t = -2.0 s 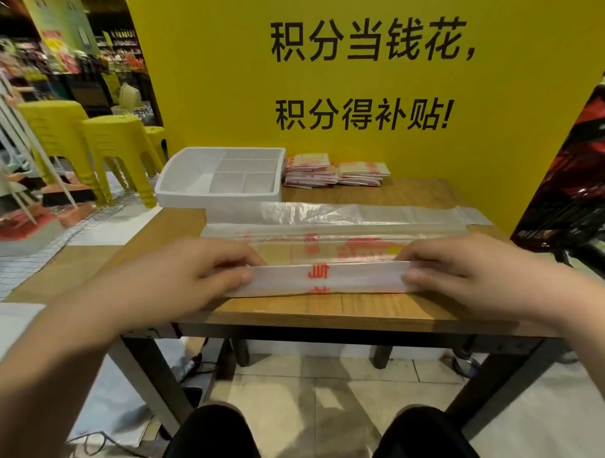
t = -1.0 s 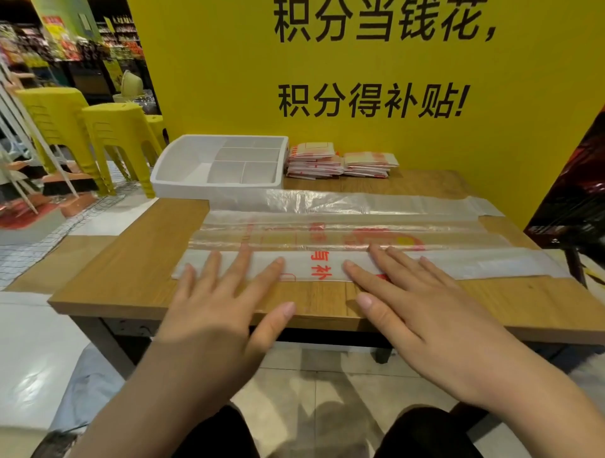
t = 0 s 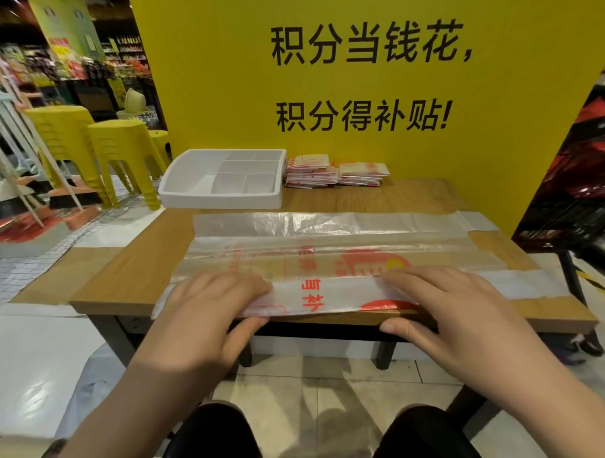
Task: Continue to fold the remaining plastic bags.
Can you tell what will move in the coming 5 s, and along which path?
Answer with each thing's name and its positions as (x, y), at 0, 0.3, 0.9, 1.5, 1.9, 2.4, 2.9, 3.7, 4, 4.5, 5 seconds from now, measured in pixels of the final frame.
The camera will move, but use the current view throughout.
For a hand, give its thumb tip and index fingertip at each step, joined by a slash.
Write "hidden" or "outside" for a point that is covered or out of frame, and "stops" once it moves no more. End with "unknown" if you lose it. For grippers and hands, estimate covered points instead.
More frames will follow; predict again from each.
translucent plastic bag with red print: (345, 264) (342, 254) (342, 249) (336, 246) (346, 251) (349, 271) (351, 254) (349, 255) (352, 263) (353, 281) (350, 258)
left hand: (264, 317)/(271, 292) (261, 273)/(267, 281) (248, 259)/(266, 250) (255, 287)/(261, 243) (253, 297)/(251, 249) (278, 309)/(279, 284) (265, 256)/(275, 236) (239, 288)/(251, 250) (278, 308)/(266, 264) (276, 298)/(278, 290) (268, 255)/(276, 231)
right hand: (383, 320)/(380, 279) (385, 302)/(373, 282) (372, 254)/(352, 245) (364, 274)/(344, 249) (410, 281)/(398, 247) (379, 310)/(379, 284) (376, 253)/(363, 233) (444, 278)/(413, 247) (404, 289)/(394, 253) (371, 316)/(362, 281) (363, 254)/(355, 234)

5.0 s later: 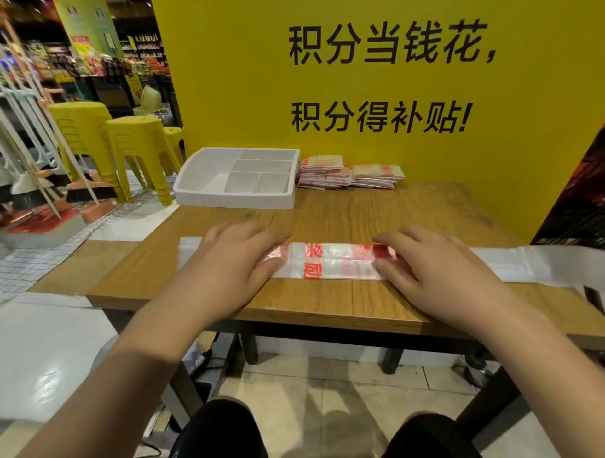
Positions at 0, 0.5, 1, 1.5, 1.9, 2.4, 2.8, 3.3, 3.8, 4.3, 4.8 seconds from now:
translucent plastic bag with red print: (364, 262) (368, 270) (370, 270) (368, 297) (373, 252) (391, 254) (400, 293) (410, 343) (407, 321) stops
left hand: (280, 256)/(289, 232) (334, 279)/(331, 243) (240, 280)/(249, 242) (279, 304)/(275, 299) (310, 174)/(310, 151) (407, 349)/(423, 313) (420, 417)/(448, 393) outside/(432, 429) (413, 439)/(399, 371) (397, 386)/(386, 369) (402, 385)/(404, 368)
right hand: (378, 259)/(370, 237) (336, 279)/(329, 245) (452, 282)/(425, 248) (382, 320)/(384, 297) (385, 276)/(382, 277) (368, 215)/(374, 212) (383, 263)/(396, 215) outside/(454, 430) (421, 430)/(431, 446) (427, 417)/(446, 358) (421, 432)/(427, 386)

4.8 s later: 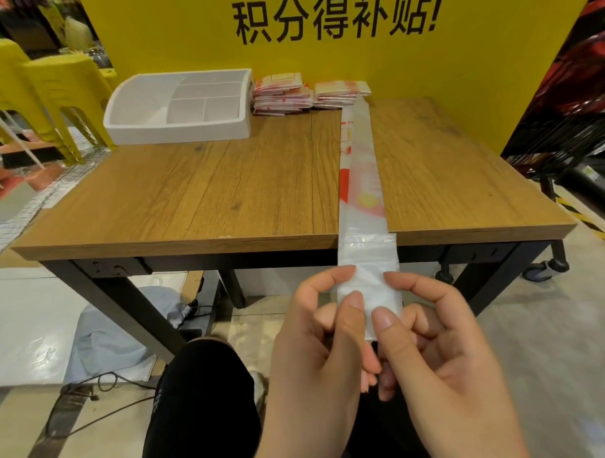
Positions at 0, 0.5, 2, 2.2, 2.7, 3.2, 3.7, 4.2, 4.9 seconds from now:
translucent plastic bag with red print: (364, 223) (361, 223) (352, 190) (347, 191) (341, 192) (327, 186) (321, 183) (324, 183) (328, 192)
left hand: (359, 288)/(361, 272) (336, 308)/(356, 246) (349, 253)/(345, 266) (348, 253)/(342, 269) (341, 259)/(342, 250) (356, 243)/(347, 201) (346, 258)/(337, 199) (339, 259)/(329, 208) (322, 268)/(333, 212)
right hand: (375, 325)/(382, 284) (411, 360)/(386, 282) (379, 249)/(376, 265) (371, 248)/(387, 248) (375, 248)/(378, 247) (361, 241)/(359, 245) (354, 258)/(341, 206) (360, 252)/(346, 205) (366, 261)/(347, 209)

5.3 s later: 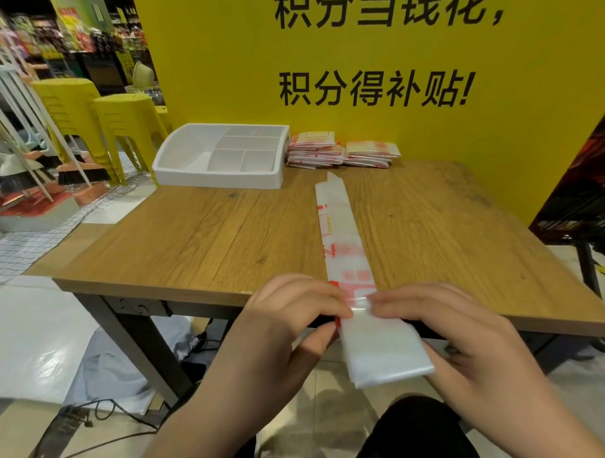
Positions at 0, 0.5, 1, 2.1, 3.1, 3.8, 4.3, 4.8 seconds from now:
translucent plastic bag with red print: (354, 281) (353, 254) (348, 249) (360, 268) (375, 267) (351, 285) (344, 271) (345, 250)
left hand: (333, 323)/(349, 312) (338, 294)/(336, 293) (347, 284)/(348, 268) (315, 286)/(328, 268) (335, 314)/(326, 264) (329, 316)/(357, 303) (324, 299)/(326, 299) (336, 272)/(322, 272)
right hand: (395, 331)/(376, 312) (371, 295)/(372, 266) (368, 287)/(370, 231) (384, 299)/(360, 273) (464, 264)/(422, 231) (377, 340)/(353, 289) (361, 301)/(345, 288) (347, 264)/(353, 218)

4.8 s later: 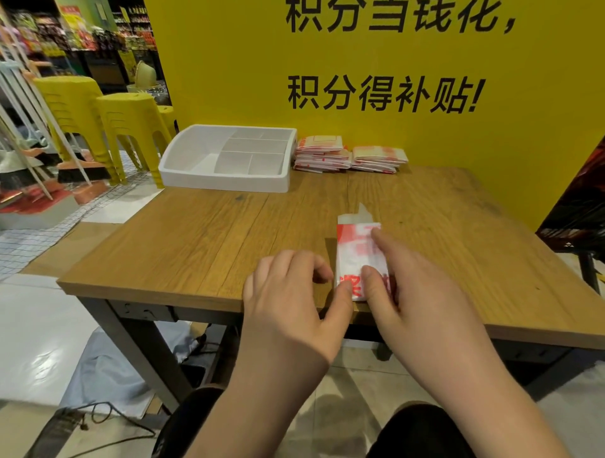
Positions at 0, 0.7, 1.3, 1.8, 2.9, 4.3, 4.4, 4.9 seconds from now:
translucent plastic bag with red print: (359, 258) (355, 273) (353, 275) (361, 312) (368, 253) (375, 281) (376, 280) (366, 282)
left hand: (350, 281)/(335, 280) (359, 316)/(347, 276) (320, 301)/(338, 286) (333, 351)/(355, 295) (351, 273)/(352, 253) (366, 276)/(372, 242) (366, 276)/(371, 241) (354, 261)/(350, 270)
right hand: (362, 273)/(367, 226) (384, 309)/(354, 282) (388, 308)/(384, 263) (377, 330)/(359, 289) (376, 283)/(374, 241) (391, 287)/(368, 249) (389, 287)/(369, 244) (381, 277)/(386, 283)

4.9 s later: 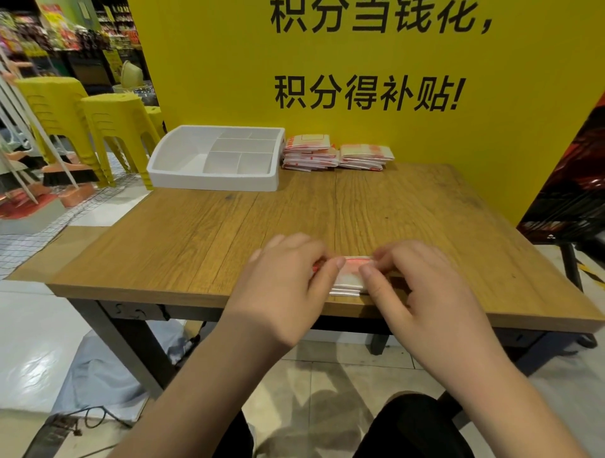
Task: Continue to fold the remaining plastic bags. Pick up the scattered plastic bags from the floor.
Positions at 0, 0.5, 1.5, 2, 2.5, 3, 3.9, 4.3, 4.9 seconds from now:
translucent plastic bag with red print: (350, 274) (347, 273) (423, 167) (422, 157) (425, 159) hidden hidden hidden hidden
left hand: (340, 255)/(337, 264) (329, 274)/(345, 248) (416, 185)/(403, 185) (415, 183)/(404, 183) (231, 206)/(212, 161) outside unknown
right hand: (366, 270)/(371, 275) (378, 284)/(351, 248) (433, 180)/(431, 182) (423, 172)/(420, 161) (276, 205)/(278, 166) outside unknown

